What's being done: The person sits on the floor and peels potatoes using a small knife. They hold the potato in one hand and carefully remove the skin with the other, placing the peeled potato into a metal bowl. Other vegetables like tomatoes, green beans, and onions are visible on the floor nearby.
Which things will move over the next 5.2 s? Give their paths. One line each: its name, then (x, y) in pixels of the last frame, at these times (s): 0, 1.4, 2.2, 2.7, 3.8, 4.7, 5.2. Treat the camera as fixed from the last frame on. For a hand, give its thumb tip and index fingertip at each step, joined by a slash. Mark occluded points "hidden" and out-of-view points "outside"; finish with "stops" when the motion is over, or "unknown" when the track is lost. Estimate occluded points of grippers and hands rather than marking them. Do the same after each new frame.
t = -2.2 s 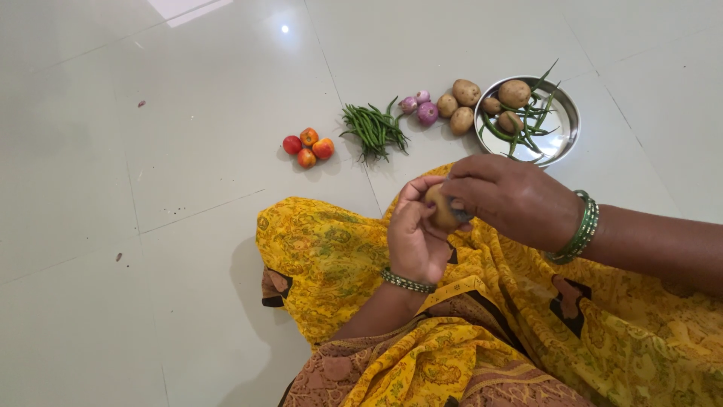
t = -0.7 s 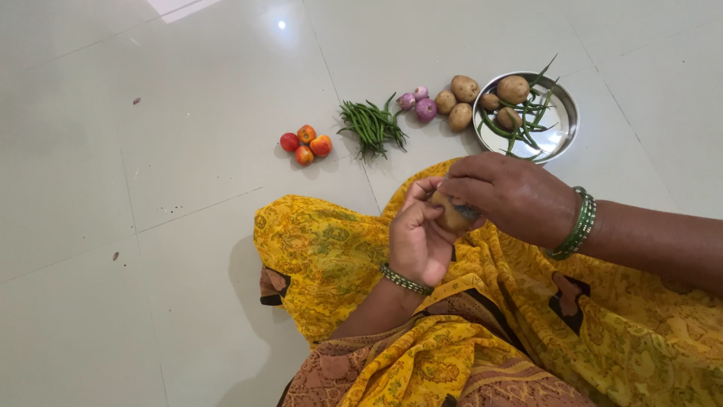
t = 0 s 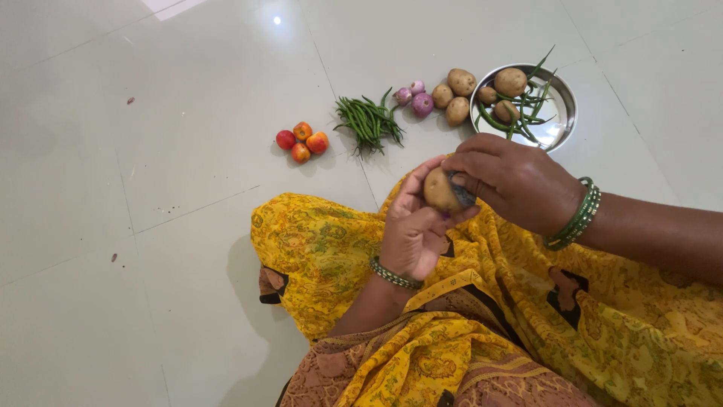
light brown potato: (442, 190) (440, 196) (449, 198) (450, 196) (439, 181) (441, 207) (447, 213)
small blue-gray cloth: (462, 193) (458, 197) (466, 196) (470, 191) hidden (449, 187) (434, 182)
left hand: (441, 214)/(439, 161) (433, 209)/(441, 162) (429, 190)/(446, 161) (433, 209)/(446, 161) (394, 174)/(438, 157) (390, 182)/(433, 167) (399, 179)/(442, 168)
right hand: (458, 181)/(451, 165) (461, 184)/(446, 169) (460, 182)/(453, 168) (463, 181)/(453, 166) (453, 225)/(428, 215) (465, 202)/(436, 183) (465, 211)/(440, 191)

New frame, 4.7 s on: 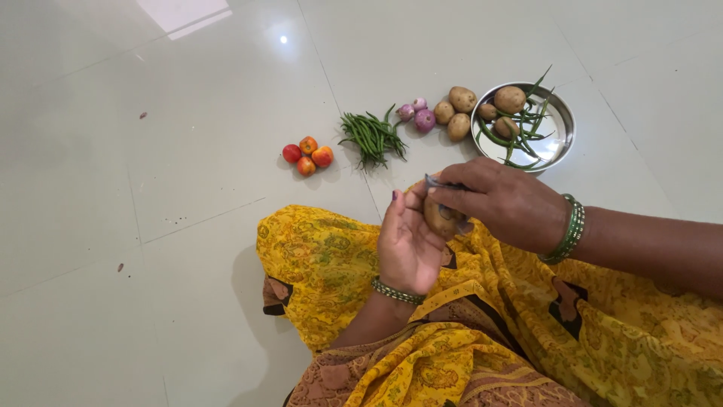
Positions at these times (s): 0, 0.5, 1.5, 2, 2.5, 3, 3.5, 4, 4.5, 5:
light brown potato: (441, 217) (447, 223) (420, 204) (392, 197) (384, 197) (377, 197) (386, 194) (359, 198) (340, 206) (354, 210)
small blue-gray cloth: (448, 198) (434, 192) (418, 176) (376, 174) (356, 196) (372, 200) (381, 155) (395, 92) (462, 129) hidden
left hand: (392, 192)/(433, 178) (400, 189)/(442, 179) (378, 181)/(413, 169) (368, 176)/(382, 175) (356, 181)/(376, 184) (357, 184)/(375, 184) (360, 176)/(376, 181) (334, 180)/(355, 182) (315, 188)/(335, 191) (336, 188)/(351, 191)
right hand: (464, 212)/(436, 193) (465, 221)/(440, 201) (440, 198)/(418, 181) (396, 190)/(380, 178) (373, 213)/(358, 199) (383, 201)/(372, 196) (391, 147)/(379, 154) (405, 105)/(393, 87) (459, 132)/(460, 130) (511, 196)/(512, 194)

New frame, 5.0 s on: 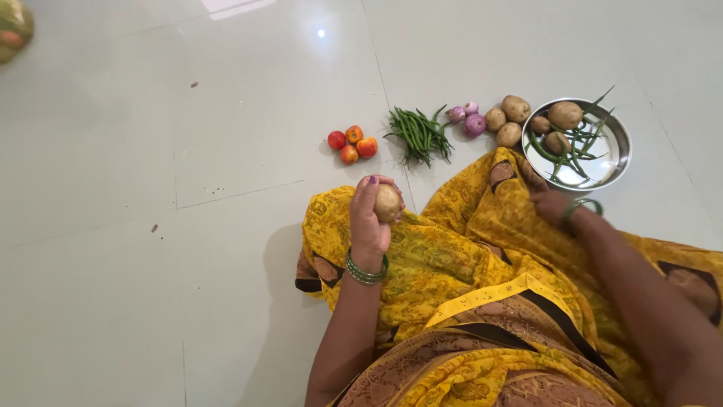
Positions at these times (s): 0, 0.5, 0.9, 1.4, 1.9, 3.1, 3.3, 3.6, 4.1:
light brown potato: (385, 202) (375, 199) (378, 208) (406, 209) (409, 203) (418, 209) (406, 203) stops
small blue-gray cloth: hidden hidden hidden hidden (461, 176) (428, 199) (419, 202) stops
left hand: (370, 178)/(384, 183) (361, 177)/(373, 182) (362, 186)/(374, 190) (396, 186)/(404, 193) (392, 184)/(408, 189) (397, 184)/(420, 194) (383, 184)/(407, 189) (405, 186)/(426, 196) (384, 186)/(406, 190)
right hand: (531, 209)/(532, 207) (449, 228)/(436, 222) (439, 230)/(431, 220) (445, 236)/(420, 226) (463, 181)/(459, 174) (429, 197)/(424, 188) (424, 204)/(420, 194) stops

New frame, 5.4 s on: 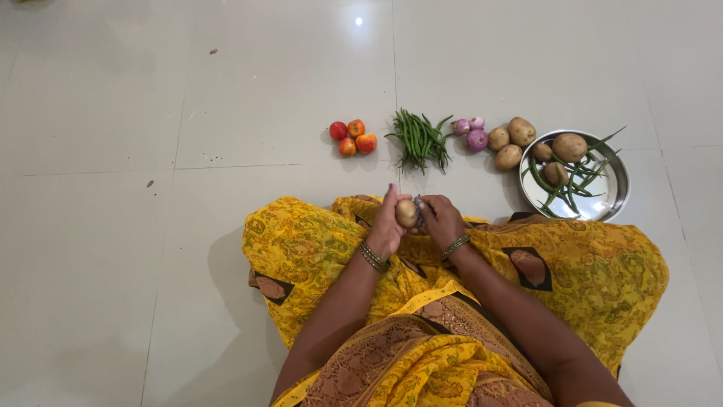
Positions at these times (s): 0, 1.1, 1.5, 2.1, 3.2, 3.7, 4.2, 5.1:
left hand: (390, 185)/(411, 197) (388, 186)/(404, 195) (397, 189)/(418, 202) (398, 189)/(412, 199) (386, 185)/(404, 198) (389, 186)/(406, 204) (389, 187)/(398, 190) (393, 201)/(399, 193)
right hand: (421, 205)/(421, 199) (410, 218)/(410, 208) (422, 204)/(421, 199) (416, 211)/(416, 203) (416, 212)/(415, 200) (413, 209)/(412, 197) stops

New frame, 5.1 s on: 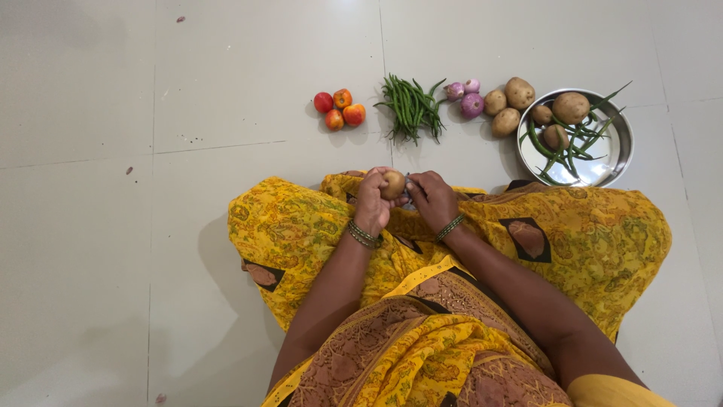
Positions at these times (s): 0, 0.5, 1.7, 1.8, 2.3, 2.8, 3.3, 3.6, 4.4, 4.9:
small blue-gray cloth: (408, 190) (410, 191) (402, 186) (407, 181) (415, 181) (422, 181) (418, 182) (415, 183) (412, 185) (402, 191)
left hand: (384, 180)/(391, 172) (385, 182)/(392, 172) (386, 178)/(396, 171) (387, 179)/(396, 172) (389, 184)/(395, 173) (388, 169)/(398, 171) (372, 163)/(400, 163) (374, 162)/(401, 166) (384, 168)/(399, 171) (391, 174)/(401, 171)
right hand: (409, 184)/(411, 177) (411, 182)/(411, 176) (403, 186)/(403, 174) (406, 183)/(406, 171) (397, 196)/(393, 184) (416, 176)/(418, 167) (395, 195)/(394, 185) (412, 177)/(413, 168) (413, 176)/(413, 169) (405, 184)/(404, 173)

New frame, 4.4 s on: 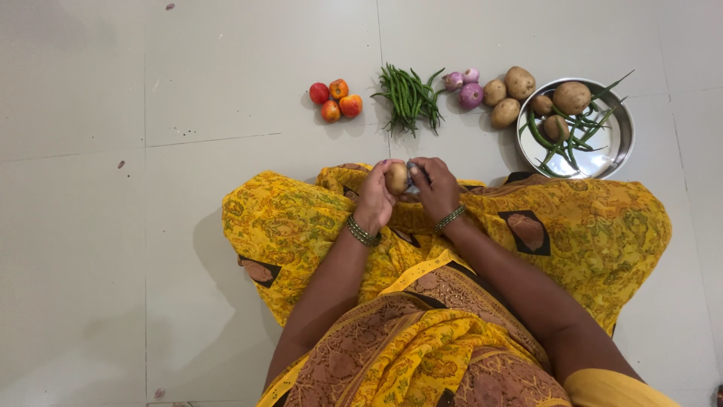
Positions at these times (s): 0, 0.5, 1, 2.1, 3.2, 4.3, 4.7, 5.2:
light brown potato: (396, 177) (395, 183) (390, 174) (399, 187) (390, 178) (513, 87) (502, 91) (511, 94)
small blue-gray cloth: (412, 179) (403, 185) (401, 191) (406, 187) (404, 190) (518, 94) (511, 95) hidden
left hand: (384, 162)/(399, 164) (391, 168)/(401, 164) (379, 159)/(388, 162) (391, 163)/(405, 177) (372, 160)/(390, 165) (393, 170)/(407, 177) stops
right hand: (413, 169)/(413, 162) (405, 178)/(405, 167) (406, 180)/(407, 172) (407, 177)/(404, 168) (399, 192)/(404, 174) (506, 109)/(515, 80) (497, 110)/(510, 81) (519, 130)/(533, 126)

